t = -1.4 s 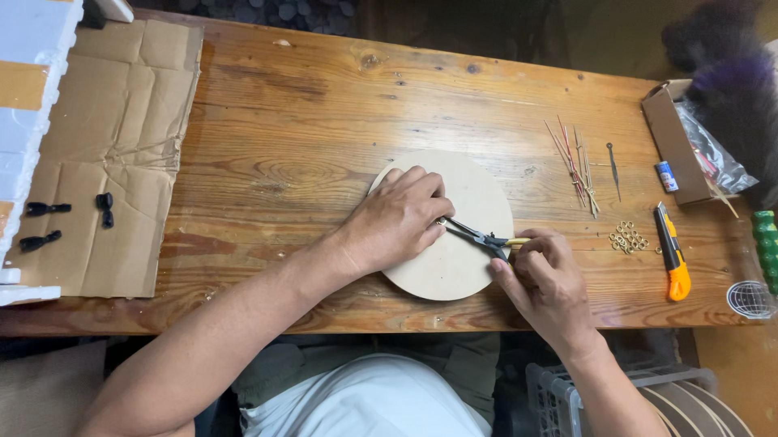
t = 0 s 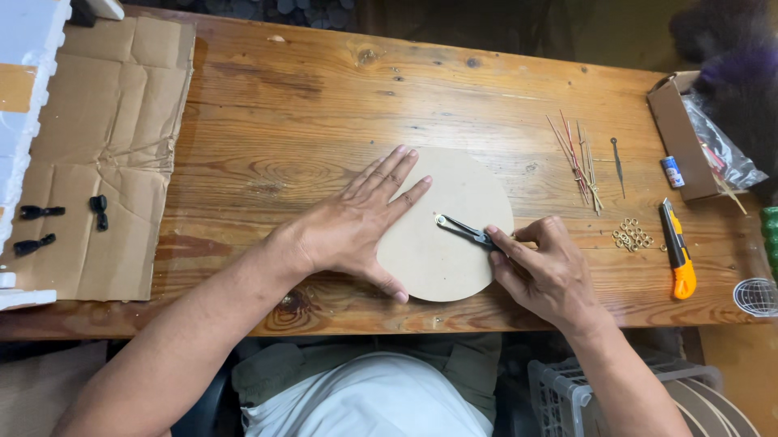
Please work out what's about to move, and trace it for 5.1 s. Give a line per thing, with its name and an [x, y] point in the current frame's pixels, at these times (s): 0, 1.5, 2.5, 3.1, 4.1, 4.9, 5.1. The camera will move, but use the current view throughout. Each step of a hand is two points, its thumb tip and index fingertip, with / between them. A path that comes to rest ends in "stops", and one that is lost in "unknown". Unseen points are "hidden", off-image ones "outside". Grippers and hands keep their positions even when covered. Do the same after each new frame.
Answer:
left hand: [407, 317]/[426, 189] [413, 314]/[412, 194] [468, 158]/[455, 152] [469, 165]/[446, 158] [428, 159]/[405, 166] [403, 314]/[434, 189] [410, 317]/[428, 189]

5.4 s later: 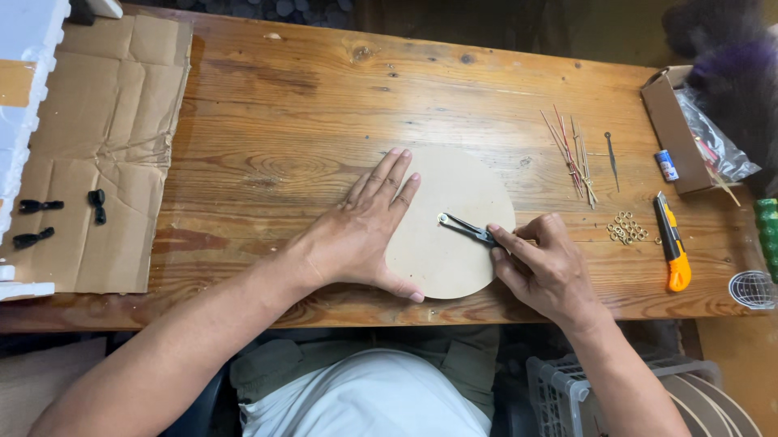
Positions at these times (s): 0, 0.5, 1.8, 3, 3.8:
left hand: [417, 311]/[416, 183] [435, 312]/[409, 186] [452, 148]/[432, 150] [417, 150]/[399, 156] [394, 306]/[414, 180]

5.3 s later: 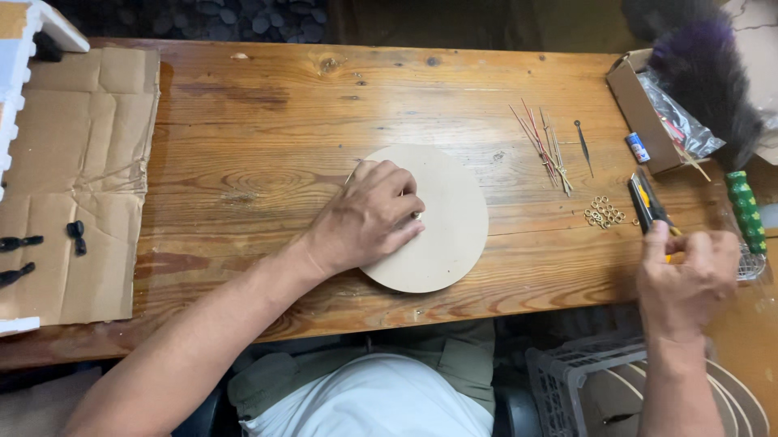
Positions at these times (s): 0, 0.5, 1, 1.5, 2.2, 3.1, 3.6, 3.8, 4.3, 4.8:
round wooden clock disc: [417, 217] [417, 217] [417, 217] [416, 217] [372, 150] [382, 153] [381, 152] [373, 147] [395, 154] [403, 159]
needle-nose pliers with yellow handles: [661, 221] [683, 230] [676, 224] [667, 228] stops
left hand: [420, 233]/[415, 217] [422, 224]/[411, 219] [385, 199]/[372, 178] [372, 189]/[356, 181] [303, 123]/[313, 138] [336, 157]/[346, 161] [336, 160]/[346, 161] [312, 157]/[329, 157] [326, 148]/[366, 130] [376, 190]/[393, 153]
right hand: [665, 231]/[676, 259] [688, 246]/[699, 267] [687, 242]/[698, 265] [497, 234]/[508, 204] [421, 155]/[454, 104] [393, 177]/[397, 175] [392, 179]/[399, 172] [444, 151]/[485, 107] [464, 139]/[450, 142] [448, 140]/[434, 142]

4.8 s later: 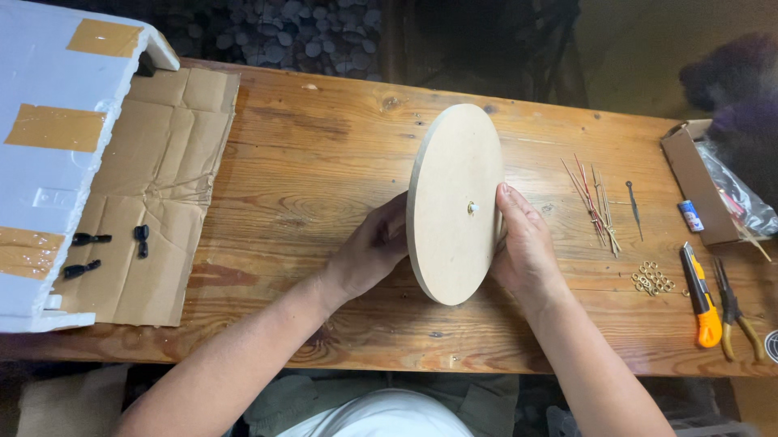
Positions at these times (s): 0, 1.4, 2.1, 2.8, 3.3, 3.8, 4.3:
round wooden clock disc: [456, 204] [474, 199] [493, 204] [495, 202] [499, 202] [502, 202] [497, 216]
black square clock movement: hidden [446, 200] [455, 211] [463, 212] [471, 214] [478, 216] [478, 221]
left hand: [433, 235]/[452, 200] [448, 249]/[436, 175] [457, 261]/[442, 180] [452, 249]/[443, 180] [454, 248]/[448, 201] [452, 249]/[446, 222] [455, 245]/[455, 221]
right hand: [502, 190]/[486, 189] [464, 254]/[459, 168] [458, 242]/[461, 191] [456, 245]/[463, 195] [449, 246]/[458, 198] [453, 248]/[463, 201] [452, 252]/[464, 206]

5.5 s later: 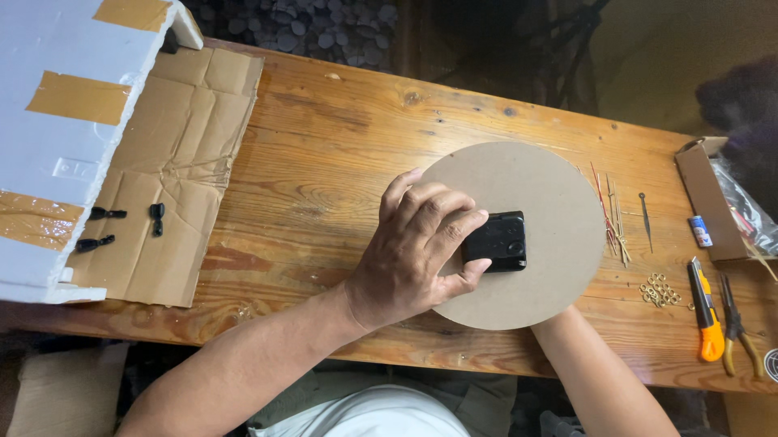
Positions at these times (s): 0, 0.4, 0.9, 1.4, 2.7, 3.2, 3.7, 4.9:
round wooden clock disc: [508, 234] [514, 237] [526, 246] [533, 249] [474, 217] [453, 204] stops
black square clock movement: [495, 242] [498, 244] [503, 251] [504, 255] hidden hidden hidden hidden
left hand: [488, 264]/[485, 223] [488, 266]/[490, 225] [495, 269]/[491, 229] [499, 273]/[501, 231] [451, 230]/[477, 219] [440, 217]/[461, 211] [429, 195]/[459, 189] [420, 190]/[444, 193]
right hand: [461, 249]/[477, 209] [465, 250]/[481, 211] [471, 252]/[487, 216] [494, 270]/[513, 224] [515, 222]/[517, 188] [512, 218]/[507, 191] [524, 216]/[513, 200] [514, 222]/[512, 214]

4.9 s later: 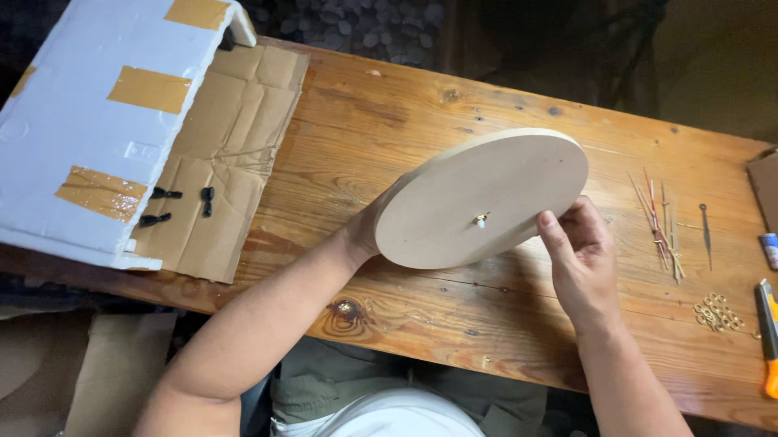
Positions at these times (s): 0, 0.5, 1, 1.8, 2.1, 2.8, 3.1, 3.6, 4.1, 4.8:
round wooden clock disc: [481, 199] [480, 193] [494, 183] [505, 173] [505, 179] [487, 196] [488, 197] [491, 195] [493, 193] [513, 199]
black square clock movement: hidden hidden hidden hidden hidden [486, 183] [487, 185] [493, 184] [496, 182] [512, 183]
left hand: [448, 181]/[473, 186] [434, 195]/[456, 189] [409, 121]/[468, 165] [458, 178]/[449, 170] [455, 188]/[440, 178] [432, 195]/[429, 193] [427, 188]/[438, 193] [435, 191]/[446, 193] [440, 196]/[451, 192] [458, 200]/[456, 193]
right hand: [548, 222]/[547, 214] [550, 216]/[560, 199] [575, 199]/[572, 191] [575, 206]/[585, 195] [570, 214]/[583, 203] [533, 222]/[551, 212] [533, 223]/[546, 220] [544, 223]/[553, 222] [550, 219]/[558, 218] [567, 216]/[591, 217]

